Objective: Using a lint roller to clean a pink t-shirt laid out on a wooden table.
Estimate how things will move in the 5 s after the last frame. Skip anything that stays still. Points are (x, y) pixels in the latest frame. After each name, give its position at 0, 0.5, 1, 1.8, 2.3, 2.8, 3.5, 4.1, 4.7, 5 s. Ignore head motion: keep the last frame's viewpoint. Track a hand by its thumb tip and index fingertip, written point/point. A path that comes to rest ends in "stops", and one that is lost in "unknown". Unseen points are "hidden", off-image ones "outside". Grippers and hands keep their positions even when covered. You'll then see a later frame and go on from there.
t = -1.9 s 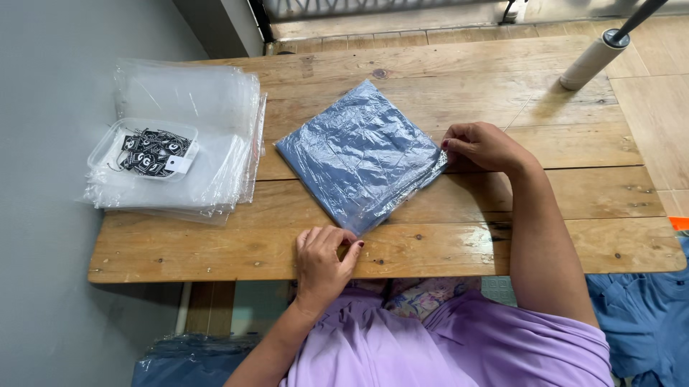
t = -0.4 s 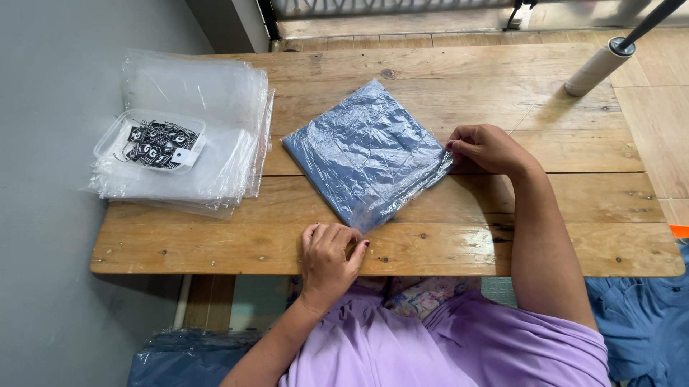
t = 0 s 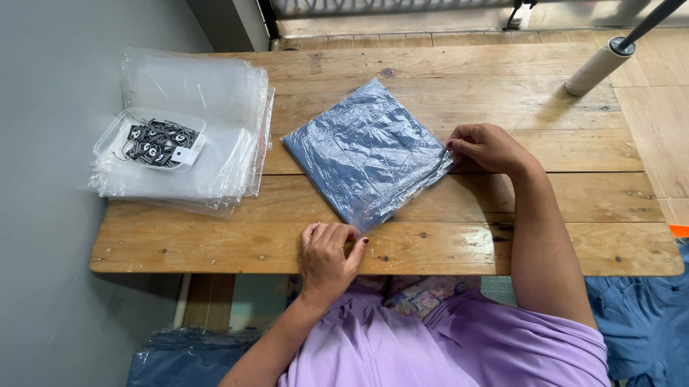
folded blue t-shirt in clear plastic bag: (367, 155) (368, 153) (368, 155) (366, 149) (368, 143) (359, 144) (361, 148) (368, 161) (370, 156) (390, 200)
left hand: (365, 240)/(356, 239) (358, 235)/(359, 236) (348, 218)/(345, 225) (398, 221)/(402, 194) (419, 227)/(419, 180) (413, 232)/(411, 184) (412, 231)/(412, 183) (374, 243)/(351, 192) (342, 213)/(338, 211) (271, 143)/(272, 139)
right hand: (449, 146)/(449, 154) (451, 145)/(450, 154) (448, 146)/(450, 154) (434, 136)/(441, 137) (434, 136)/(441, 137) (403, 150)/(421, 123) (420, 133)/(451, 112) (429, 146)/(436, 120) (455, 149)/(454, 145) (506, 80)/(491, 72)

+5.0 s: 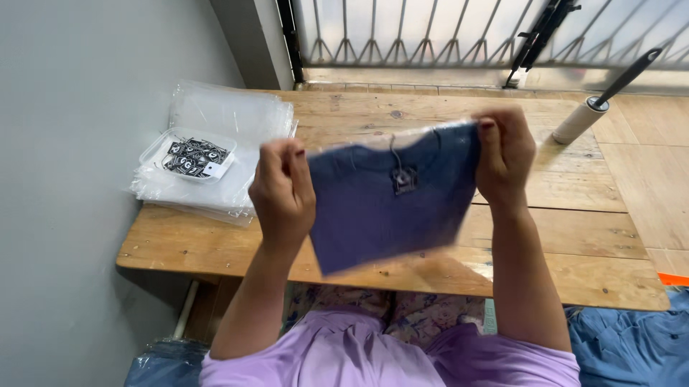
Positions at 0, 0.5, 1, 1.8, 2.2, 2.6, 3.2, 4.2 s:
folded blue t-shirt in clear plastic bag: (390, 199) (370, 201) (367, 198) outside outside (496, 312) (315, 330) hidden
blue t-shirt: (633, 346) (633, 346) (633, 346) (633, 346) (633, 346) (633, 346) (633, 346) outside
left hand: (298, 150)/(298, 148) (363, 161)/(349, 143) (357, 166)/(344, 149) outside (538, 321)/(585, 314) (461, 289)/(467, 248) (319, 318)/(315, 296) (580, 350)/(575, 338)
right hand: (488, 116)/(477, 110) (375, 155)/(385, 139) (370, 168)/(379, 149) outside outside (508, 378)/(541, 356) (340, 315)/(330, 285) outside

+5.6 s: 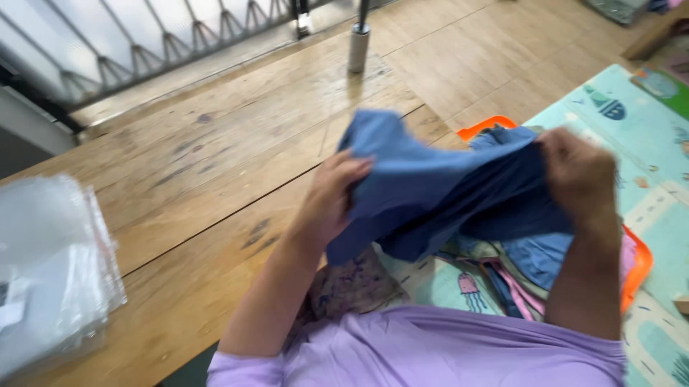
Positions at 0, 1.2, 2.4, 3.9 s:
blue t-shirt: (447, 193) (486, 205) (228, 188) (254, 190)
left hand: (373, 164)/(368, 166) (406, 202)/(404, 202) (139, 301)/(132, 317) (108, 153)/(99, 154)
right hand: (545, 134)/(547, 149) (558, 211)/(561, 204) (322, 132)/(306, 131) (290, 86)/(294, 74)

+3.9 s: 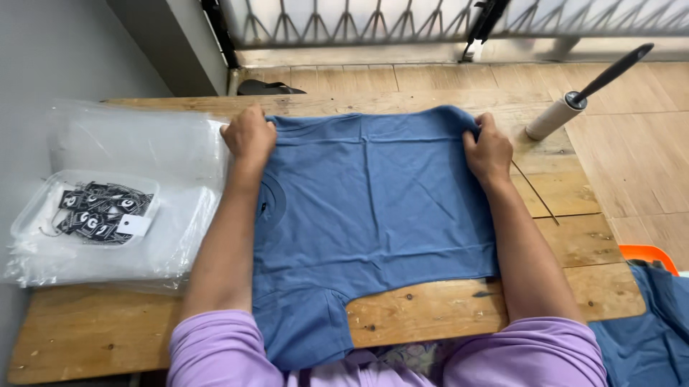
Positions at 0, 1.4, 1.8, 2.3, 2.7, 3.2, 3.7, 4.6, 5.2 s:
blue t-shirt: (368, 210) (380, 226) (383, 224) (381, 222) (382, 207) (382, 210) (385, 214) (385, 221) (385, 221)
white lint roller with dark handle: (562, 111) (562, 111) (562, 111) (562, 111) (562, 111) (562, 111) (562, 111) (563, 116) (564, 137)
left hand: (271, 123)/(264, 120) (310, 158)/(286, 164) (285, 162)/(285, 165) (297, 159)/(293, 156) (282, 83)/(278, 80) (346, 215)/(334, 172) (359, 264)/(342, 215) (356, 270)/(340, 216) (342, 251)/(321, 203)
right hand: (466, 133)/(477, 123) (484, 154)/(476, 144) (491, 146)/(482, 138) (490, 143)/(486, 131) (504, 129)/(496, 119) (454, 171)/(463, 139) (471, 241)/(474, 210) (628, 56)/(659, 34) (585, 151)/(590, 146)

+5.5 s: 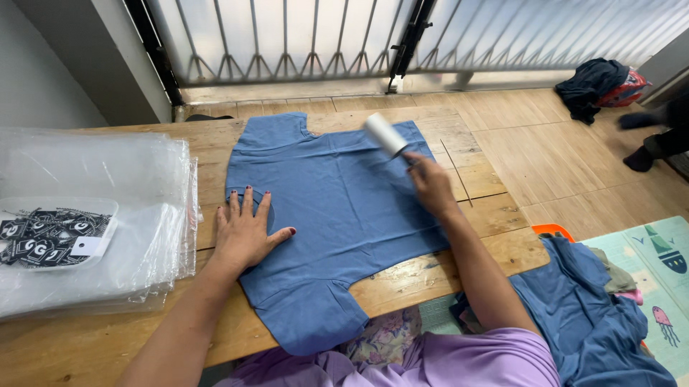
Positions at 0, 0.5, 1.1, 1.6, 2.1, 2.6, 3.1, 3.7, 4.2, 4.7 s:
white lint roller with dark handle: (390, 140) (423, 126) (414, 165) (455, 164) (445, 192) (411, 234) (460, 227) (363, 248) (309, 176) (294, 253)
left hand: (292, 228)/(266, 197) (291, 232)/(265, 199) (306, 253)/(287, 204) (314, 271)/(296, 216) (314, 273)/(297, 217) (320, 281)/(306, 219) (319, 283)/(305, 221) (274, 204)/(259, 182) (243, 175)/(241, 164) (231, 174)/(232, 166)
right hand: (413, 169)/(409, 156) (438, 159)/(436, 149) (440, 196)/(429, 183) (470, 197)/(462, 179) (467, 229)/(458, 211) (439, 273)/(428, 256) (479, 269)/(474, 252) (404, 277)/(388, 262) (347, 197)/(335, 184) (336, 242)/(317, 240)

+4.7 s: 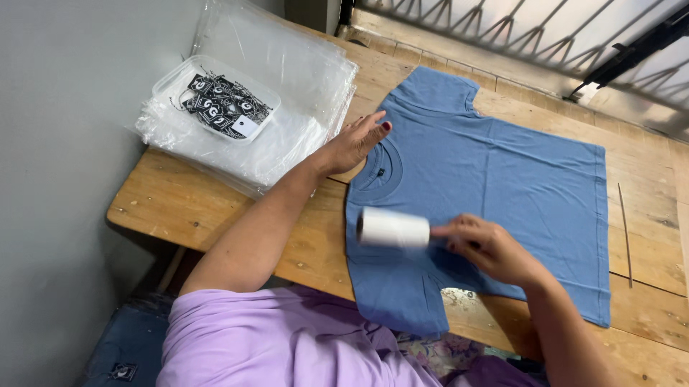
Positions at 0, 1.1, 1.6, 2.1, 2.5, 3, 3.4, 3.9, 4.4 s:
white lint roller with dark handle: (402, 229) (605, 174) (528, 149) (527, 140) (561, 150) (477, 203) (584, 148) (579, 169) (476, 250)
left hand: (391, 123)/(386, 113) (423, 169)/(412, 143) (424, 220)/(423, 175) (423, 219)/(423, 174) unknown
right hand: (451, 243)/(432, 230) (561, 213)/(537, 205) (541, 186)/(545, 172) (542, 180)/(543, 161) (572, 189)/(576, 172) (515, 233)/(510, 216) (585, 186)/(589, 169) (591, 211)/(592, 193) (522, 286)/(515, 271)

